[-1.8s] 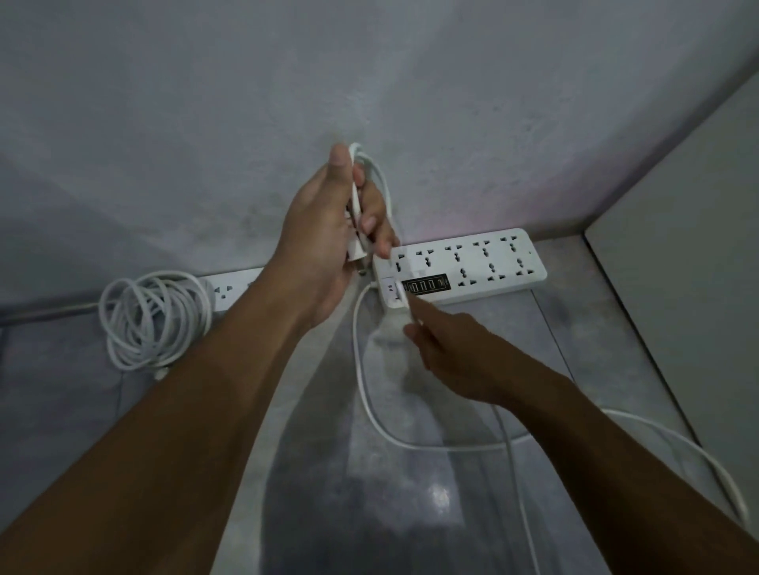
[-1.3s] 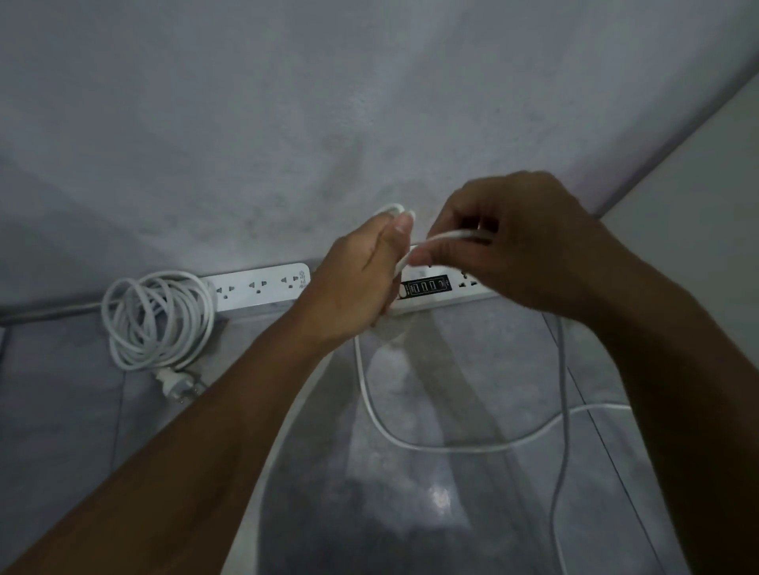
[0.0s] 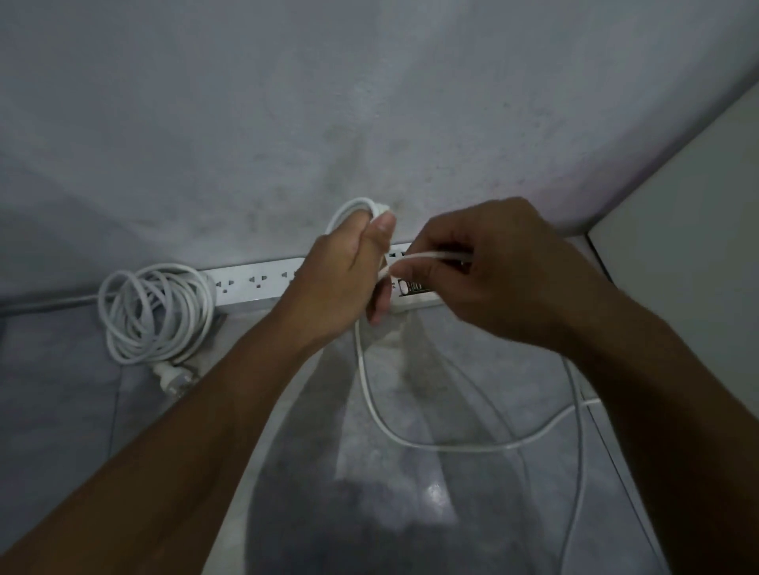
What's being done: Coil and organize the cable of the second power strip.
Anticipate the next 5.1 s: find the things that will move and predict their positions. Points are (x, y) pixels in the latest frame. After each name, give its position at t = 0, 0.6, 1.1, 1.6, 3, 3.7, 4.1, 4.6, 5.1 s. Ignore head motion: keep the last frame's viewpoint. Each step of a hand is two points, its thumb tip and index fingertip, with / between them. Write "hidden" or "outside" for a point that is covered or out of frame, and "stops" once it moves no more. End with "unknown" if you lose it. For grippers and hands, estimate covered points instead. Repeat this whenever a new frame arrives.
white power cable with two-prong plug: (365, 211) (389, 218) (341, 181) (361, 204) (328, 194) (400, 249) (333, 190) (327, 206) (395, 258)
left hand: (387, 212)/(385, 254) (354, 159)/(368, 214) (280, 122)/(318, 159) (391, 200)/(388, 228) (348, 188)/(359, 209) (376, 197)/(410, 264) (271, 133)/(329, 167) (352, 197)/(355, 233) (367, 195)/(411, 285)
right hand: (393, 261)/(412, 274) (452, 218)/(429, 236) (384, 325)/(378, 264) (385, 291)/(414, 297) (381, 311)/(386, 315) (428, 208)/(415, 220) (409, 292)/(405, 301) (383, 304)/(387, 319) (420, 214)/(409, 188)

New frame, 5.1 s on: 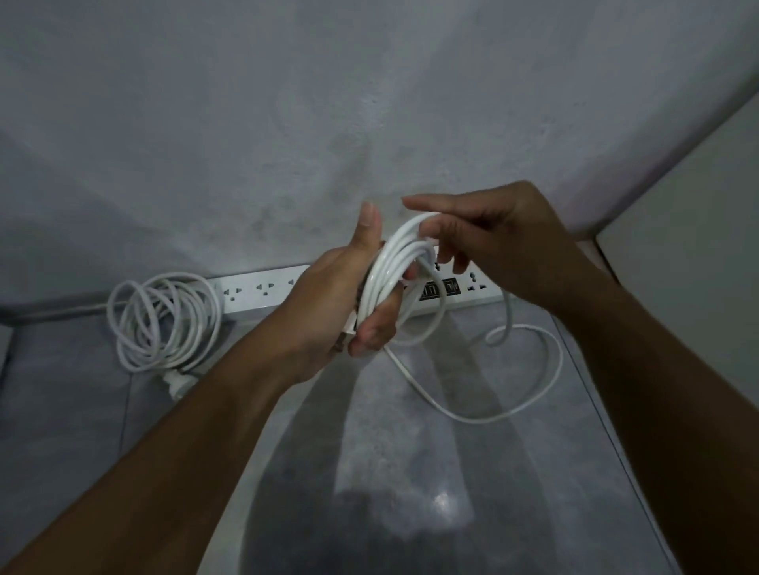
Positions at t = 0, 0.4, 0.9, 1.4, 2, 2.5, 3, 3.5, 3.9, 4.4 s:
white power cable with two-prong plug: (401, 267) (356, 191) (312, 187) (380, 245) (377, 264) (337, 210) (340, 203) (386, 287) (370, 317) (402, 313)
left hand: (372, 205)/(417, 293) (283, 127)/(363, 181) (325, 159)/(352, 199) (369, 186)/(372, 244) (358, 202)/(356, 253) (280, 160)/(335, 187) (397, 197)/(373, 218) (402, 234)/(379, 300) (394, 234)/(374, 302) (367, 256)/(372, 317)
right hand: (425, 222)/(414, 196) (424, 274)/(405, 257) (391, 306)/(391, 308) (403, 253)/(407, 262) (414, 235)/(409, 268) (405, 288)/(384, 261) (406, 306)/(371, 290) (372, 291)/(395, 261) (393, 291)/(400, 268) (447, 271)/(422, 271)

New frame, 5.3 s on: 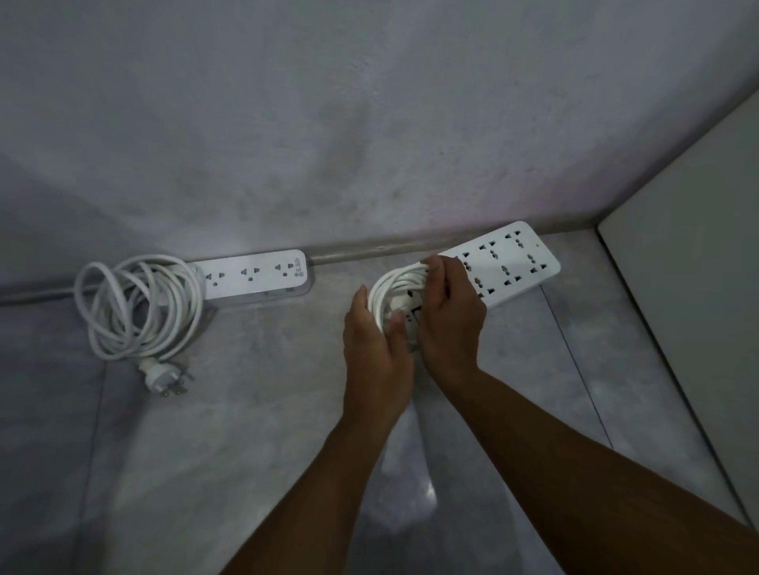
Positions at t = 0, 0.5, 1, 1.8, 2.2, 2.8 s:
white power cable with two-prong plug: (398, 299) (416, 326) (407, 322) (383, 293) (384, 288) (382, 286)
wide white power strip with USB ports: (484, 269) (484, 269) (475, 274) (468, 266) (463, 260) (463, 260)
left hand: (396, 307)/(370, 282) (418, 343)/(389, 279) (380, 306)/(378, 281) (353, 309)/(346, 270) (378, 320)/(354, 273) (387, 313)/(350, 256)
right hand: (442, 262)/(423, 268) (420, 328)/(451, 279) (397, 343)/(431, 273) (373, 318)/(418, 258) (407, 312)/(413, 270) (399, 299)/(408, 255)

